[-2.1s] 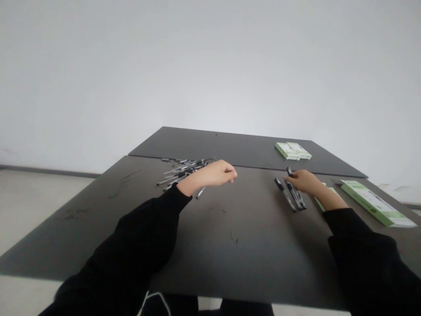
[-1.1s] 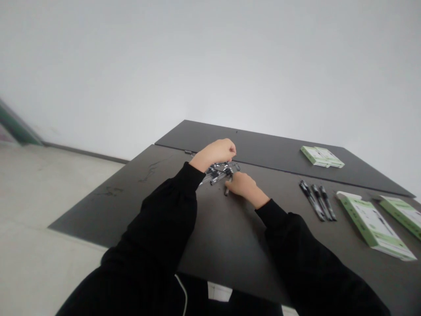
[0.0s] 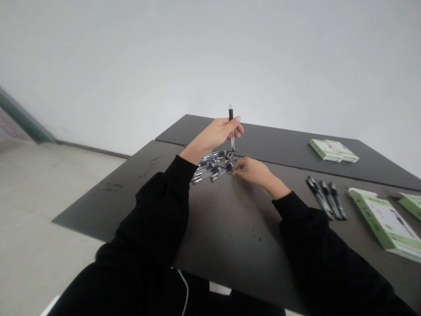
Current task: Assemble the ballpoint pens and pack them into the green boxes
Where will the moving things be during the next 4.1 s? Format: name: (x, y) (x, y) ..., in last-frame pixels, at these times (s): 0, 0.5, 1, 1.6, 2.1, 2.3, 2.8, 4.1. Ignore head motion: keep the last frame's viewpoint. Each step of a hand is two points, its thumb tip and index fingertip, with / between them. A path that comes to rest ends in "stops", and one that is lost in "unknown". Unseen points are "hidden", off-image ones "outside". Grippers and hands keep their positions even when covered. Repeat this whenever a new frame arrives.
clear pen barrel with black grip: (232, 128) (237, 133) (241, 136) (267, 148) (267, 152) (266, 150) (269, 151) (237, 109)
thin black ink refill: (228, 169) (242, 155) (247, 129) (314, 114) (307, 117) (310, 115) (313, 117) (232, 108)
left hand: (239, 118)/(242, 133) (245, 137)/(241, 144) (250, 140)/(249, 149) (273, 151)/(272, 161) (273, 153)/(270, 164) (273, 152)/(267, 164) (273, 153)/(269, 165) (243, 103)/(246, 117)
right hand: (235, 172)/(236, 171) (251, 156)/(249, 159) (279, 129)/(281, 123) (322, 97)/(305, 117) (317, 101)/(300, 120) (318, 103)/(301, 120) (323, 103)/(304, 118) (268, 130)/(259, 128)

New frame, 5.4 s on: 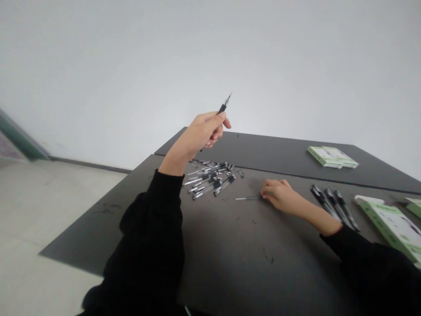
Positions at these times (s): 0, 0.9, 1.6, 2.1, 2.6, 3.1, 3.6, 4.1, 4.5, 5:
clear pen barrel with black grip: (214, 126) (216, 127) (256, 165) (255, 165) (255, 165) (262, 162) (269, 161) (263, 155) stops
silver cone pen tip: hidden hidden (301, 139) (293, 145) (286, 149) (289, 146) (307, 140) (293, 143) (291, 145) (286, 146)
left hand: (226, 114)/(229, 128) (229, 117)/(231, 132) (278, 159)/(275, 172) (278, 160)/(273, 173) (275, 153)/(273, 169) (277, 153)/(272, 163) (275, 153)/(271, 170) (267, 148)/(263, 157) (265, 151)/(263, 155) (267, 152)/(264, 156)
right hand: (266, 193)/(262, 197) (228, 174)/(229, 175) (304, 135)/(300, 134) (296, 140)/(289, 144) (288, 145)/(279, 149) (290, 139)/(287, 145) (309, 130)/(303, 138) (294, 136)/(293, 142) (291, 138)/(293, 143) (287, 140)/(285, 145)

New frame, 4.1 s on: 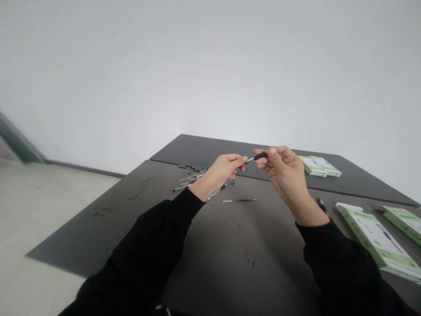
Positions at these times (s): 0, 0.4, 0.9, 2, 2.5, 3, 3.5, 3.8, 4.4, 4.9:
clear pen barrel with black grip: (245, 163) (245, 165) (243, 165) (241, 169) (236, 162) (228, 159) (226, 160) (230, 163) (234, 165) (235, 164)
silver cone pen tip: (269, 154) (268, 155) (264, 156) (261, 157) (255, 153) (248, 147) (246, 155) (249, 161) stops
clear pen cap with black clip: hidden hidden hidden hidden (232, 180) (233, 182) (266, 158) (260, 159) stops
left hand: (249, 157)/(246, 165) (248, 160)/(246, 163) (249, 160)/(248, 164) (251, 161)/(249, 174) (243, 159)/(243, 166) (235, 155)/(237, 161) (233, 158)/(233, 165) (236, 163)/(235, 170) (239, 163)/(237, 171) (241, 162)/(237, 171)
right hand: (268, 148)/(270, 153) (266, 149)/(270, 154) (263, 151)/(264, 155) (261, 153)/(259, 157) (253, 156)/(253, 153) (235, 183)/(234, 183) (267, 159)/(269, 156) (260, 162)/(262, 158) (258, 161)/(259, 159) (255, 160)/(257, 158)

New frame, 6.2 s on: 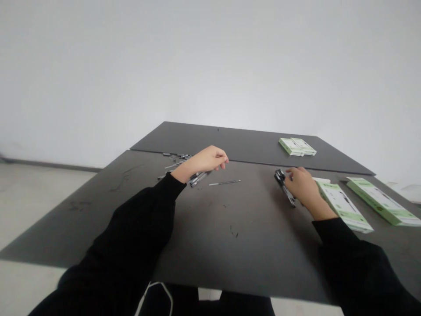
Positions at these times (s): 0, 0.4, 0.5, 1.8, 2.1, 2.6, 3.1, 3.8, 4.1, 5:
thin black ink refill: (224, 183) (224, 186) (226, 186) (279, 113) (277, 118) (271, 122) (201, 126) (201, 129) (201, 130) (200, 134)
clear pen barrel with black grip: (199, 179) (199, 179) (199, 179) (223, 156) (224, 158) (226, 159) (202, 132) (202, 136) stops
clear pen barrel with black grip: hidden hidden hidden hidden hidden hidden (199, 175) (199, 175) (199, 175) (204, 182)
left hand: (226, 160)/(227, 165) (216, 151)/(218, 157) (213, 156)/(215, 160) (235, 152)/(243, 154) (234, 152)/(243, 156) (237, 153)/(242, 159) (207, 124)/(212, 130) (209, 128)/(215, 135) (211, 130)/(214, 137) (210, 133)/(213, 139)
right hand: (285, 177)/(281, 174) (234, 184)/(231, 183) (236, 181)/(234, 184) (296, 97)/(281, 114) (293, 102)/(278, 119) (282, 108)/(272, 124) (224, 153)/(219, 154) (205, 167)/(203, 168) stops

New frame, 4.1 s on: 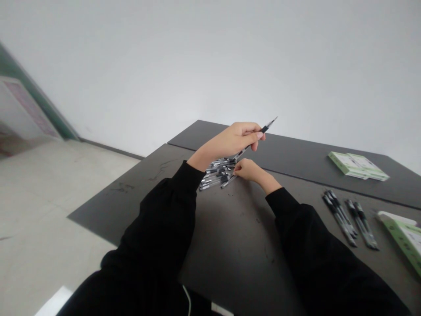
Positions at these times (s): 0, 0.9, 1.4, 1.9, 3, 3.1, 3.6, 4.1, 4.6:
clear pen barrel with black grip: (251, 142) (247, 144) (257, 164) (261, 166) (270, 154) (272, 157) (275, 152) (269, 151) (267, 153)
silver cone pen tip: hidden (232, 170) (301, 151) (293, 157) (292, 149) (292, 149) (302, 142) (296, 143) (290, 145)
clear pen barrel with black grip: (229, 180) (236, 189) stops
left hand: (261, 135)/(263, 143) (258, 139)/(259, 145) (271, 163)/(262, 170) (273, 165)/(264, 173) (289, 154)/(283, 160) (288, 149)/(284, 166) (282, 142)/(272, 154) (279, 146)/(272, 153) (279, 148)/(275, 155)
right hand: (235, 173)/(233, 174) (235, 173)/(233, 174) (300, 150)/(298, 149) (293, 157)/(291, 159) (293, 146)/(288, 148) (296, 144)/(291, 147) (304, 139)/(298, 143) (296, 141)/(292, 141) (292, 144)/(288, 143)

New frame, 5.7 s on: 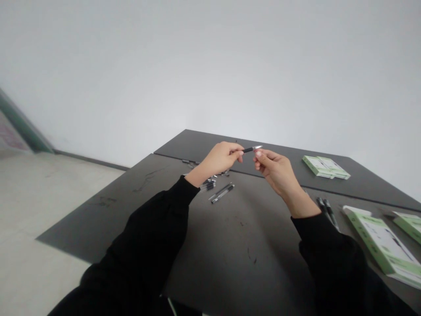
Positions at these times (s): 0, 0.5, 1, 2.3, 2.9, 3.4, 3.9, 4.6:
clear pen barrel with black grip: (236, 154) (222, 136) (226, 134) (240, 160) (248, 160) (313, 183) (318, 209) (315, 208)
silver cone pen tip: (257, 147) (240, 125) (245, 122) (261, 154) hidden hidden hidden hidden
clear pen cap with black clip: hidden hidden (219, 171) (269, 151) (272, 153) (329, 164) (313, 193) (307, 193)
left hand: (240, 151)/(241, 161) (225, 134)/(228, 143) (229, 133)/(234, 140) (247, 159)/(250, 167) (254, 160)/(251, 171) (261, 188)/(252, 186) (234, 196)/(230, 192) (228, 193)/(227, 189)
right hand: (254, 153)/(254, 150) (222, 168)/(217, 170) (221, 173)/(218, 174) (271, 148)/(272, 150) (272, 150)/(274, 151) (309, 170)/(307, 183) (307, 198)/(312, 206) (313, 201)/(313, 199)

